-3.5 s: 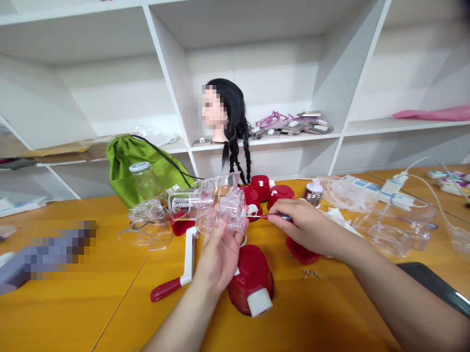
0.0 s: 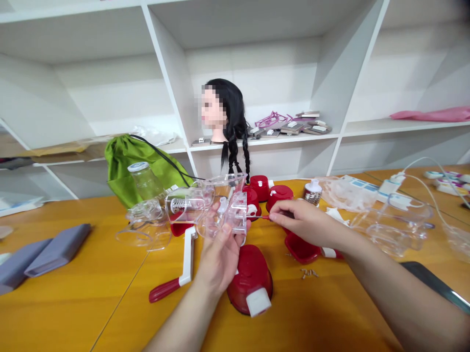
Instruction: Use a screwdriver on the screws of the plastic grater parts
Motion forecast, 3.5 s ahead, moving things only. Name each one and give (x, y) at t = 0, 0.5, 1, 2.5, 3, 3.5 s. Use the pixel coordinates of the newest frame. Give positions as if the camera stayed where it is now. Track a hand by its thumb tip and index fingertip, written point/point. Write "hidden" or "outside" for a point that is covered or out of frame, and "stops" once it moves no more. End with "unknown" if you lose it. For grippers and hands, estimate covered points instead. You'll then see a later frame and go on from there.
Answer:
clear plastic grater housing: (213, 205) (213, 206) (212, 206) (240, 185) (254, 186) (258, 181)
small screwdriver: (273, 217) (273, 220) (271, 217) (274, 191) (283, 189) (288, 189)
left hand: (229, 221)/(219, 206) (229, 222)/(218, 204) (228, 221)/(218, 203) (248, 201)/(225, 175) (293, 248)/(296, 230) (303, 268)/(307, 241)
right hand: (269, 215)/(276, 224) (272, 212)/(281, 231) (268, 222)/(270, 218) (266, 181)/(261, 186) (262, 184)/(271, 182) (271, 179)/(279, 182)

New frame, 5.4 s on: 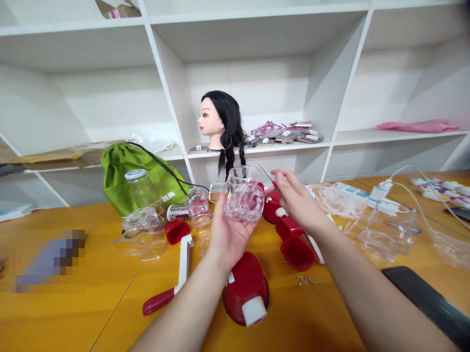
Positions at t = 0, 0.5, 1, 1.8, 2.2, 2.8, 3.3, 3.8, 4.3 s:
clear plastic grater housing: (241, 196) (233, 202) (231, 201) (217, 200) (211, 196) stops
small screwdriver: hidden (286, 206) (277, 213) (271, 206) (265, 203) stops
left hand: (227, 192)/(244, 191) (220, 203)/(234, 196) (213, 204)/(230, 195) (199, 205)/(214, 195) (193, 203)/(209, 195) (193, 199)/(211, 194) stops

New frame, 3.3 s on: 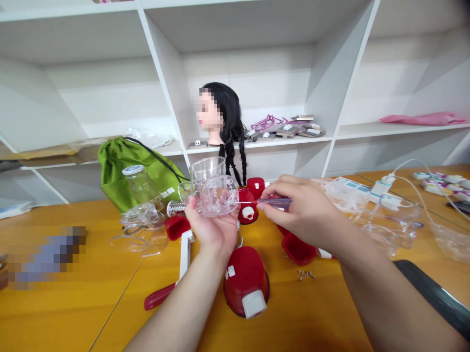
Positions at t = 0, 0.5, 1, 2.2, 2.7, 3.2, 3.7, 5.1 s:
clear plastic grater housing: (211, 190) (211, 190) (211, 189) (207, 186) (204, 183) (200, 181) (202, 180) (206, 178)
left hand: (193, 194)/(211, 188) (193, 195)/(212, 189) (193, 195)/(211, 190) (193, 191)/(206, 187) (192, 191)/(201, 185) (190, 188)/(198, 182) (190, 183)/(199, 181) (187, 180)/(208, 178)
right hand: (263, 203)/(266, 207) (263, 203)/(265, 204) (264, 202)/(266, 203) (263, 199)/(268, 204) (256, 201)/(259, 209) (251, 207)/(256, 202) (263, 204)/(256, 200) (265, 198)/(262, 195)

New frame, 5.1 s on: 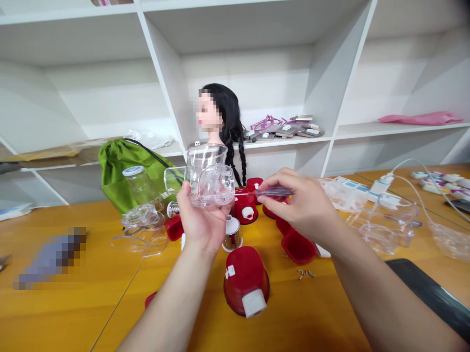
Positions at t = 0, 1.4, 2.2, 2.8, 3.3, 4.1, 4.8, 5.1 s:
clear plastic grater housing: (206, 179) (206, 179) (204, 179) (202, 177) (200, 177) (202, 177) (213, 180) (250, 196)
small screwdriver: (262, 193) (262, 192) (261, 193) (259, 194) (258, 194) (263, 193) (293, 177) (316, 188)
left hand: (187, 180)/(207, 178) (186, 180)/(208, 182) (184, 179)/(206, 180) (184, 179)/(204, 182) (183, 179)/(201, 184) (182, 178)/(203, 178) (196, 181)/(214, 181) (235, 196)/(246, 191)
right hand: (264, 198)/(261, 195) (265, 197)/(259, 191) (264, 198)/(258, 195) (258, 198)/(258, 197) (264, 204)/(259, 196) (263, 197)/(257, 196) (290, 176)/(282, 175) (318, 202)/(301, 195)

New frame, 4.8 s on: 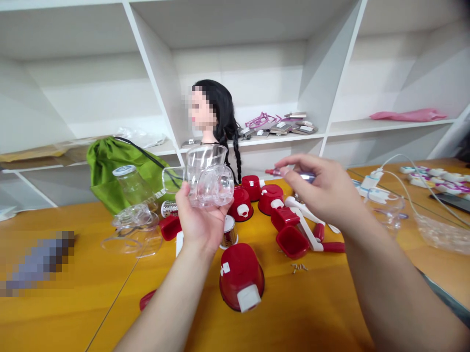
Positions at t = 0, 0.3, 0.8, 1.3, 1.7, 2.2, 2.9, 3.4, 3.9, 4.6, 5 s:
clear plastic grater housing: (206, 179) (244, 194) (267, 219) (268, 228) (237, 231) (225, 226) (270, 239) (263, 243) (259, 242) (254, 242) (254, 241)
small screwdriver: (285, 174) (308, 185) (304, 234) (307, 233) (281, 212) (274, 213) (295, 208) (324, 212) (359, 299) (334, 269) (327, 263)
red grater base with white knob: (242, 278) (242, 278) (227, 268) (227, 272) (198, 268) (185, 264) (193, 269) stops
red square food pusher: (292, 242) (292, 242) (300, 246) (302, 240) (275, 225) (267, 220) stops
small metal screw: hidden hidden hidden hidden hidden hidden hidden (332, 299) (332, 299) (311, 277) (307, 268)
left hand: (188, 180)/(207, 180) (229, 194)/(239, 189) (255, 219)/(268, 215) (261, 230)/(267, 220) (232, 236)/(235, 224) (224, 233)/(226, 221) (273, 249)/(254, 231) (259, 254)/(247, 231) unknown
right hand: (282, 173)/(275, 173) (309, 198)/(293, 192) (297, 255)/(292, 243) (305, 236)/(301, 236) (282, 228)/(278, 226) (273, 226)/(267, 223) (291, 209)/(284, 204) (327, 222)/(317, 205) (368, 298)/(357, 300) (342, 268)/(331, 266) (334, 264)/(324, 262)

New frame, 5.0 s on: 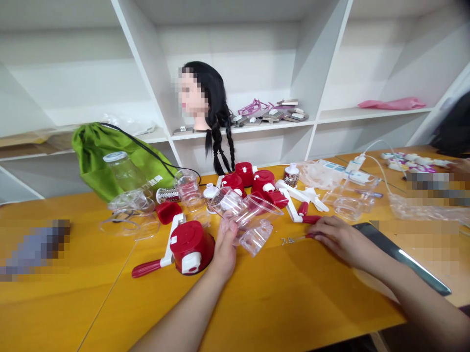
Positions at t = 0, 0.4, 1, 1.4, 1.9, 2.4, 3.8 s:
clear plastic grater housing: (245, 218) (245, 216) (226, 206) (222, 204) (216, 201) (208, 201) (217, 204)
small screwdriver: (310, 236) (310, 224) (281, 200) (278, 205) (274, 221) (267, 223) (262, 226)
left hand: (234, 222)/(237, 211) (232, 219)/(238, 212) (204, 207)/(231, 202) (197, 207)/(228, 197) (204, 217)/(211, 200) (203, 212)/(205, 202) (216, 213)/(210, 205)
right hand: (316, 236)/(308, 235) (314, 231)/(307, 225) (282, 203)/(277, 198) (279, 211)/(279, 206) (281, 224)/(276, 220) (271, 224)/(268, 223) (265, 222)/(262, 233)

